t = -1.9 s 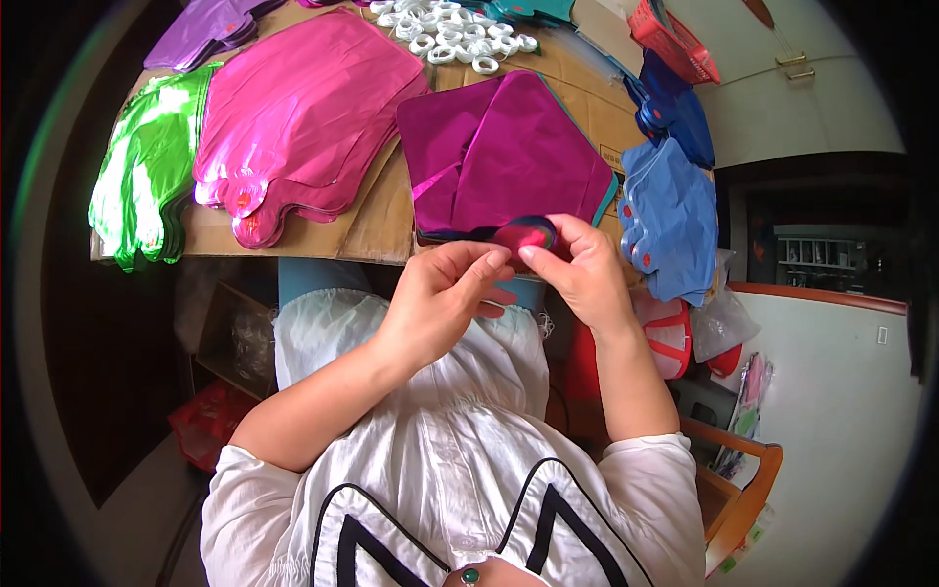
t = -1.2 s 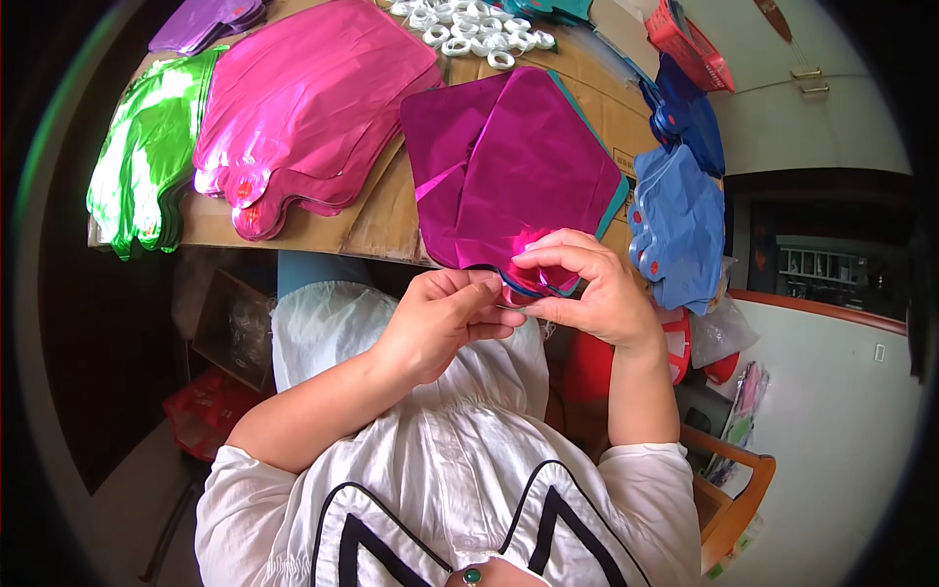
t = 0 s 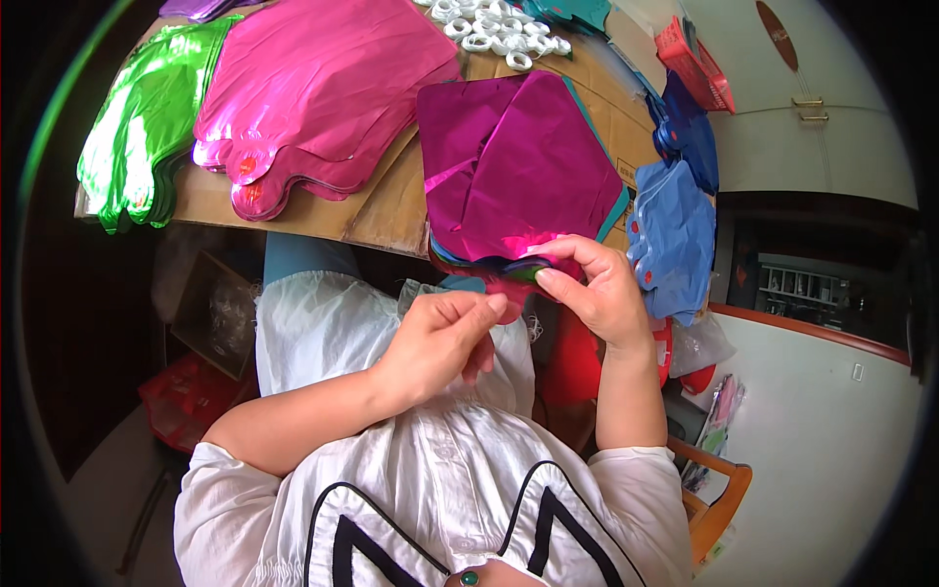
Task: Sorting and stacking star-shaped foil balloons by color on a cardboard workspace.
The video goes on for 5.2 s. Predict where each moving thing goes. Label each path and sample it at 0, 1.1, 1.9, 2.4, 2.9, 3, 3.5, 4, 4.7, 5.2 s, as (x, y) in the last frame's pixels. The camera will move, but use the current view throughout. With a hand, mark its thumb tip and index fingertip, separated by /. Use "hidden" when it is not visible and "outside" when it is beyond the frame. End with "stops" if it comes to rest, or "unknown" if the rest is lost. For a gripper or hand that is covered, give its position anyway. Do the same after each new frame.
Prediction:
left hand: (499, 295)/(513, 316) (500, 282)/(501, 302) (498, 259)/(518, 287) (505, 267)/(519, 284) (512, 261)/(518, 278) (514, 262)/(519, 280) (499, 285)/(508, 297) (492, 288)/(501, 296) (507, 265)/(524, 280) (501, 260)/(526, 277)
right hand: (540, 274)/(537, 255) (542, 314)/(526, 270) (540, 275)/(535, 255) (545, 298)/(531, 262) (546, 283)/(535, 254) (547, 274)/(536, 253) (562, 237)/(549, 232) (564, 235)/(552, 234) (560, 242)/(546, 234) (554, 284)/(533, 242)

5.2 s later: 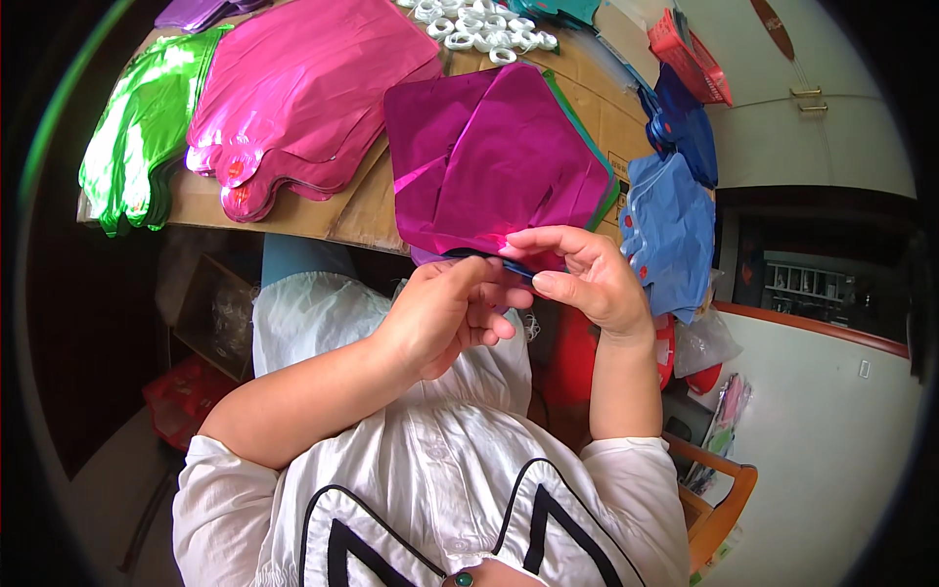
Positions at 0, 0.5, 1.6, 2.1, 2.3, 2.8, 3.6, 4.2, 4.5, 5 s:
bunch of star foil balloons with magenta top: (499, 167) (499, 167) (496, 165) (495, 165) (492, 166) (490, 168) (493, 176) (499, 182) (503, 168) (519, 209)
left hand: (487, 256)/(513, 274) (501, 267)/(510, 276) (495, 249)/(516, 278) (503, 269)/(515, 287) (498, 269)/(511, 287) (515, 302)/(507, 314) (495, 276)/(515, 274) (492, 285)/(502, 287) (498, 273)/(508, 278) (480, 316)/(483, 333)
right hand: (540, 280)/(519, 237) (542, 271)/(521, 239) (543, 257)/(525, 237) (542, 248)/(531, 246) (538, 247)/(533, 245) (547, 230)/(543, 242) (552, 246)/(533, 251) (526, 322)/(527, 306) (502, 323)/(501, 307) (642, 280)/(584, 263)

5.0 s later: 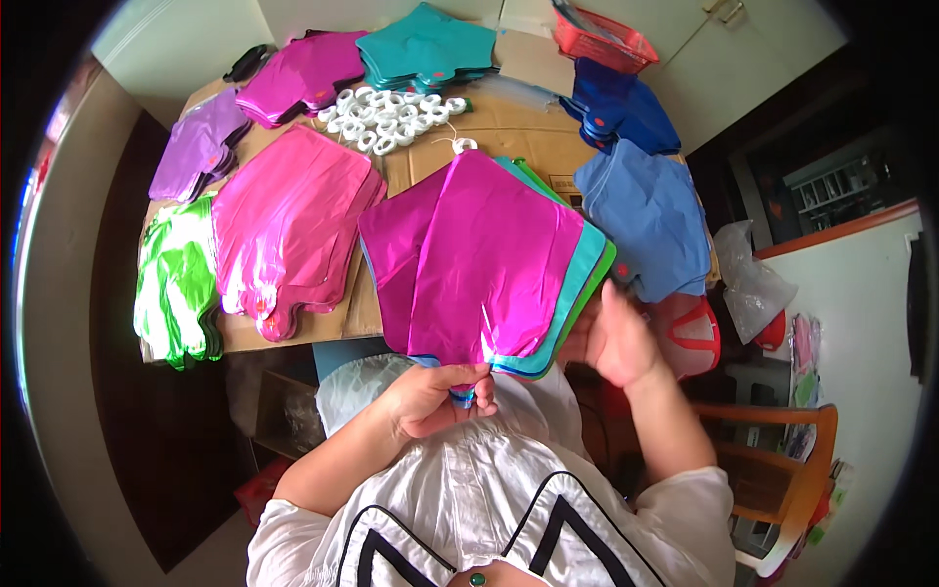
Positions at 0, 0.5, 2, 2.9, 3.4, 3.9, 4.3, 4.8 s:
left hand: (480, 361)/(486, 374) (478, 380)/(494, 377) (501, 358)/(508, 364) (496, 350)/(503, 362) (490, 348)/(495, 361) (486, 343)/(489, 361) (475, 345)/(470, 375) (472, 343)/(497, 350)
right hand: (612, 280)/(560, 285) (506, 216)/(497, 206) (484, 150)/(489, 160) (511, 165)/(510, 157) (546, 133)/(542, 132) (481, 231)/(492, 167) (528, 175)/(531, 191) (506, 175)/(504, 174)

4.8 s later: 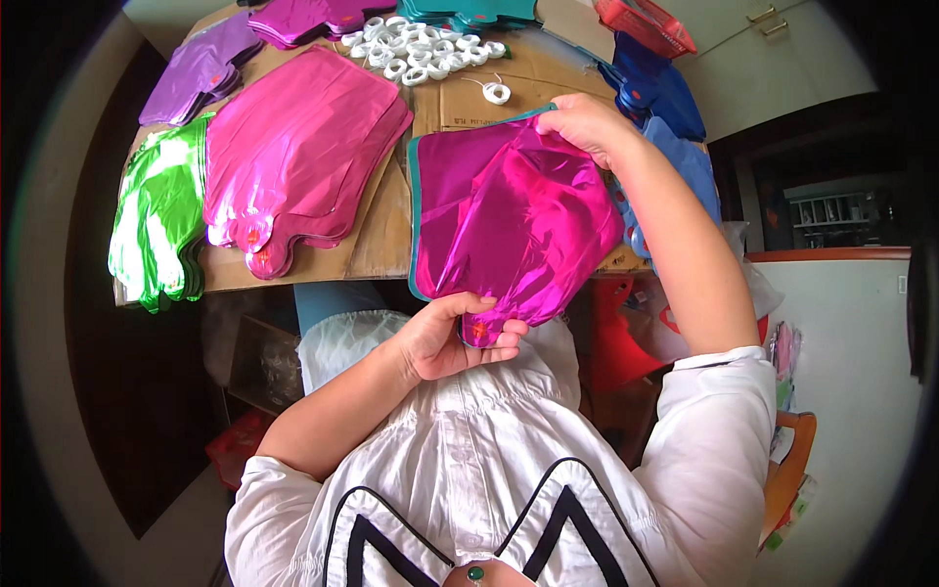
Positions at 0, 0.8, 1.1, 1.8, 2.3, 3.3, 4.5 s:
small white ribbon coil: (496, 92) (518, 93) (498, 93) (470, 88) stops
left hand: (487, 297)/(511, 307) (523, 308)/(535, 318) (522, 298)/(531, 311) (523, 302)/(532, 311) (519, 292)/(527, 306) (529, 279)/(532, 297) (524, 283)/(525, 294)
right hand: (538, 127)/(536, 126) (520, 101)/(543, 108) (516, 101)/(529, 110) (520, 97)/(534, 114) (517, 110)/(517, 110) (465, 187)/(421, 181) (462, 208)/(459, 209)

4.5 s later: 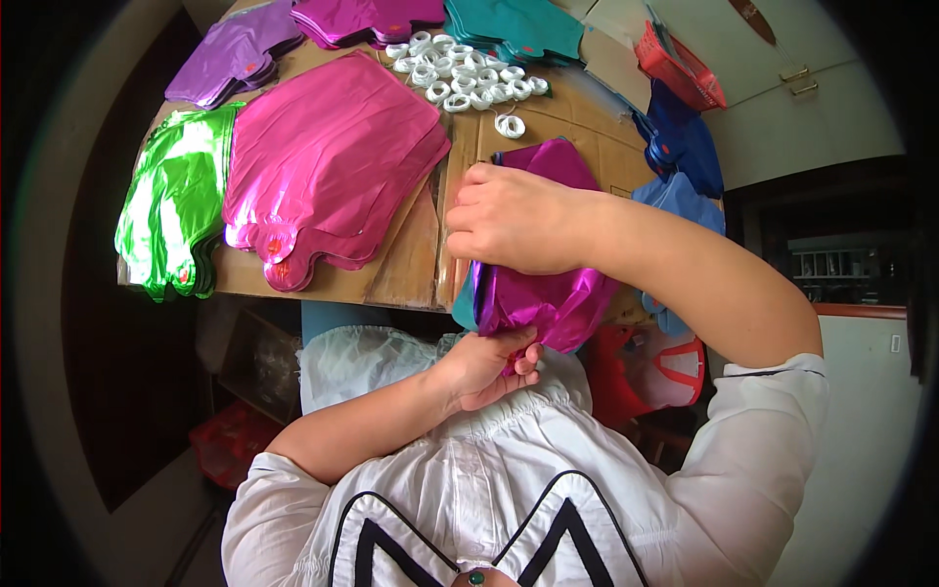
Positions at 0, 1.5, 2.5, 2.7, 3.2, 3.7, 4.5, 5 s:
left hand: (535, 326)/(535, 337) (535, 327)/(533, 334) (536, 327)/(534, 334) (536, 326)/(532, 333) (535, 326)/(531, 336) (535, 327)/(532, 336) (487, 258)/(489, 240) (496, 300)/(539, 193)
right hand: (487, 248)/(484, 249) (555, 242)/(544, 230) (538, 277)/(538, 268) (542, 258)/(543, 247) (552, 252)/(545, 239) (545, 257)/(541, 244) (548, 262)/(547, 250) (567, 233)/(563, 216)

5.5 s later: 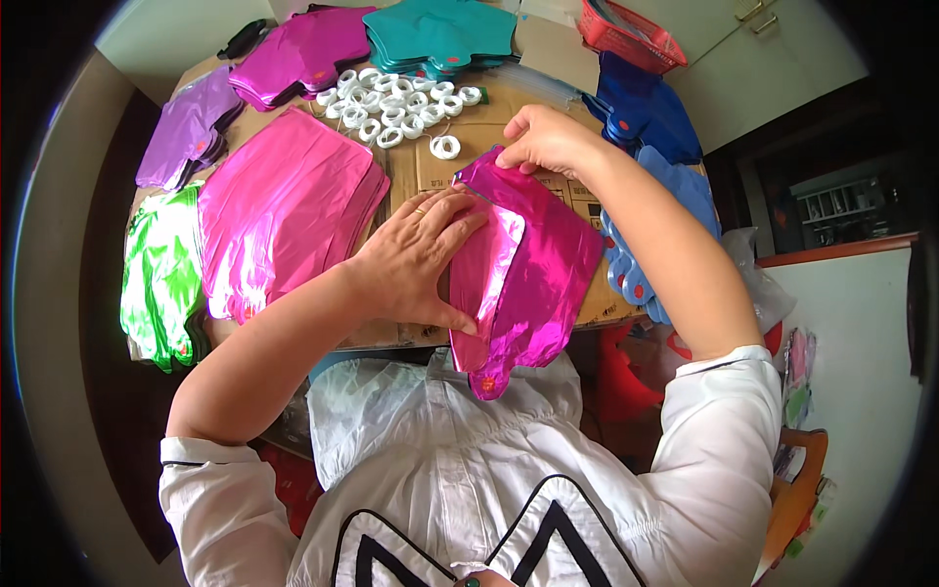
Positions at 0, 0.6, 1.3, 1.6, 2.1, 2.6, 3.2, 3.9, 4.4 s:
bunch of star foil balloons with magenta top: (521, 264) (518, 269) (523, 268) (529, 263) (530, 255) (507, 255) stops
left hand: (468, 328)/(490, 207) (472, 326)/(491, 210) (471, 324)/(496, 220) (483, 319)/(493, 212) (497, 316)/(495, 199) (495, 316)/(485, 176) (492, 322)/(502, 225) (494, 335)/(503, 225) (491, 330)/(504, 222)
right hand: (495, 159)/(510, 149) (564, 321)/(596, 325) (573, 240)/(566, 231) (573, 226)/(575, 223) (583, 249)/(585, 247) (494, 266)/(499, 254) (506, 272)/(496, 249) (502, 398)/(516, 325) (538, 220)/(542, 228)

